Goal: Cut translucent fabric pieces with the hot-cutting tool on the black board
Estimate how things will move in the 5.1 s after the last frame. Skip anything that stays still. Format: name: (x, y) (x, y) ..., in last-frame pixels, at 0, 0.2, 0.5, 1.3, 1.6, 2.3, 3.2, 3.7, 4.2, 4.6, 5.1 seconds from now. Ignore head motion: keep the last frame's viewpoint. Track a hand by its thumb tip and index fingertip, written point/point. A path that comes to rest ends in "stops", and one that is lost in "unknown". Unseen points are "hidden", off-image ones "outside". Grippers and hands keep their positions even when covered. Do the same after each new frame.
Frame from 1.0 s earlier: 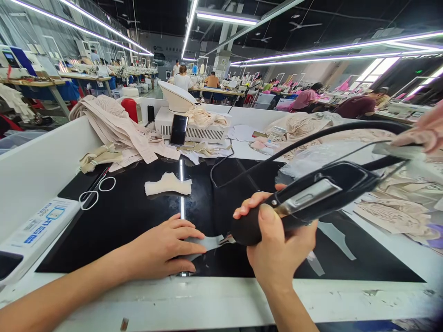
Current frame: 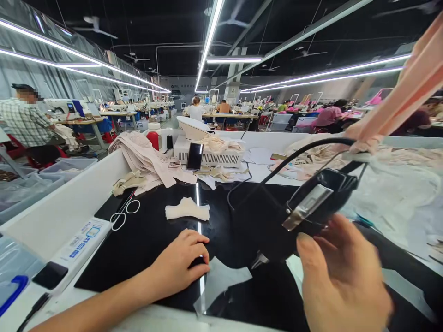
black hot-cutting tool: (306, 212) (301, 196) stops
translucent fabric piece: (220, 279) (220, 276) (210, 268) (189, 206) (190, 207) hidden hidden hidden hidden hidden hidden
translucent fabric piece: hidden hidden hidden hidden hidden (301, 277) (301, 277) (301, 277) (326, 261) (345, 241) (305, 212)
left hand: (206, 268)/(207, 266) (207, 265)/(206, 267) (204, 255)/(203, 259) (184, 203)/(182, 200) (185, 204)/(183, 207) (187, 211)/(186, 214) (292, 329)/(285, 310) outside/(285, 316) outside/(295, 309) (299, 331)/(294, 310) (296, 330)/(293, 311)

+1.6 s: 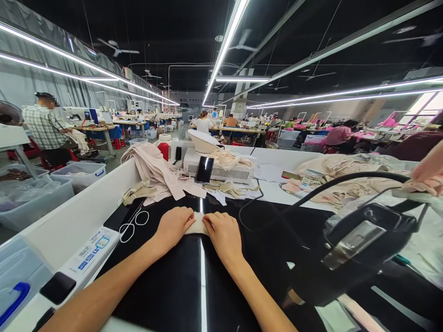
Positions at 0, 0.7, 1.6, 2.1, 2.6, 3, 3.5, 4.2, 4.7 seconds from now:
translucent fabric piece: hidden (326, 319) (326, 319) (326, 319) (357, 303) (381, 283) (328, 242) outside outside
left hand: (193, 219)/(191, 222) (195, 227)/(194, 230) outside outside outside outside outside (307, 327)/outside (284, 324)/(263, 314)
right hand: (202, 220)/(204, 217) (240, 308)/(235, 313) outside outside (403, 296)/(376, 294) outside/(430, 281) (361, 233)/(342, 224) outside/(435, 317) outside/(296, 312)

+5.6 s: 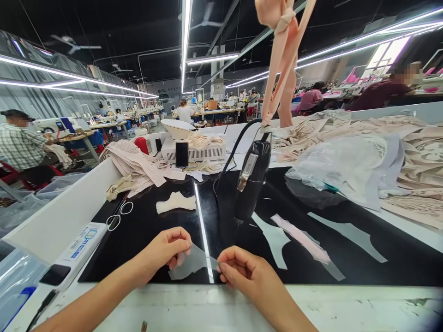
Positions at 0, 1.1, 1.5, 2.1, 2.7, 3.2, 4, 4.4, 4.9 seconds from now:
translucent fabric piece: (193, 262) (196, 250) stops
translucent fabric strip: hidden hidden (292, 229) (292, 229) (322, 248) (321, 242) (373, 251) (440, 267) (322, 294)
left hand: (193, 243)/(188, 247) (187, 229)/(186, 229) (186, 230)/(184, 229) (187, 230)/(186, 229) (228, 277)/(246, 285) (289, 283)/(285, 267) (285, 283)/(285, 272) (299, 284)/(310, 276) (293, 304)/(271, 284)
right hand: (216, 262)/(219, 269) (250, 259)/(243, 259) (290, 234)/(288, 234) (282, 223)/(286, 220) (291, 224)/(293, 223) (291, 226)/(293, 226) (343, 217)/(337, 227) (355, 230)/(348, 239) (272, 263)/(267, 269)

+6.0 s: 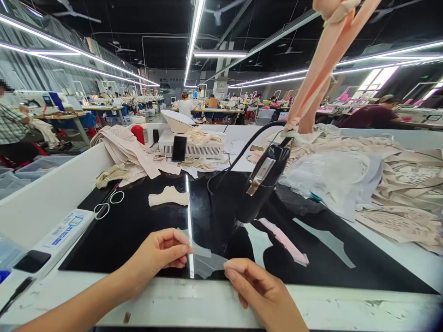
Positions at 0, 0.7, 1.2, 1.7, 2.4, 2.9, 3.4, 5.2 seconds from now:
translucent fabric piece: (197, 249) (197, 249) (197, 249) (197, 249) (197, 249) (182, 239) (182, 240) (187, 239)
translucent fabric strip: (207, 262) (211, 261) (202, 267) (205, 252) (192, 241) (187, 239) (186, 238) (192, 241)
left hand: (194, 246)/(188, 247) (194, 251)/(188, 255) (207, 268)/(206, 260) (201, 253)/(191, 261) (186, 241)/(185, 243) (177, 243)/(174, 248) (178, 244)/(174, 248) (191, 250)/(192, 248)

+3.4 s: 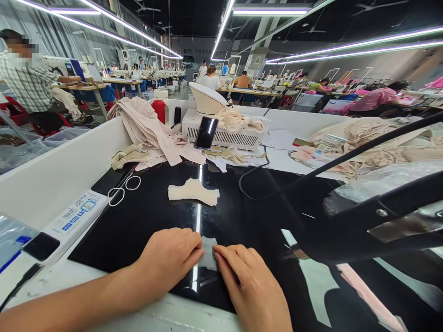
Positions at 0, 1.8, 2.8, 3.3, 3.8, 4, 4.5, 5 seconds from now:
black hot-cutting tool: (374, 219) (417, 212) (298, 191) (291, 191) (276, 190) (286, 189) (405, 242) (399, 247)
translucent fabric piece: (208, 254) (220, 263) (222, 258) (222, 258) (220, 257) (222, 260) (219, 258) (219, 258)
translucent fabric strip: (208, 245) (219, 254) (221, 257) (221, 257) (221, 256) (223, 258) (217, 255) (217, 255)
left hand: (197, 249)/(193, 253) (218, 268)/(218, 262) (219, 270)/(217, 263) (220, 270)/(217, 261) (222, 269)/(218, 260) (226, 279)/(221, 262) (222, 285)/(222, 265) (221, 285)/(221, 265)
right hand: (222, 255)/(214, 251) (384, 214)/(381, 184) (252, 194)/(268, 181) (248, 195)/(262, 181) (240, 192)/(252, 179) (250, 193)/(262, 179) (327, 237)/(329, 213) (324, 243)/(330, 218)

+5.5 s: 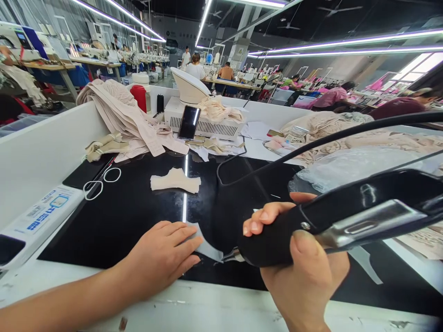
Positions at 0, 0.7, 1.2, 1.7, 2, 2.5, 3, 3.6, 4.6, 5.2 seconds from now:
black hot-cutting tool: (346, 219) (246, 180) (235, 185) (233, 184) (230, 184) (219, 183) (222, 185) (242, 179) (250, 182) (244, 192)
translucent fabric piece: (199, 241) (187, 239) (184, 242) (182, 243) (180, 242) (174, 243) (173, 242) (183, 241) (189, 240) (186, 244)
translucent fabric strip: (201, 238) (187, 236) (184, 240) (182, 241) (180, 241) (174, 241) (173, 240) (183, 236) (190, 235) (186, 241)
left hand: (198, 255)/(204, 241) (163, 248)/(168, 236) (163, 245)/(164, 245) (163, 247)/(164, 238) (158, 245)/(164, 242) (152, 254)/(162, 247) (149, 246)/(158, 243) (154, 250)/(163, 251) (171, 263)/(187, 231) (171, 266)/(188, 232)
right hand: (293, 220)/(295, 196) (206, 188)/(219, 171) (193, 196)/(208, 177) (191, 194)/(205, 177) (188, 198)/(204, 179) (180, 194)/(195, 175) (182, 196)/(197, 176) (196, 192)/(218, 172) (206, 189)/(224, 172) (200, 197)/(217, 181)

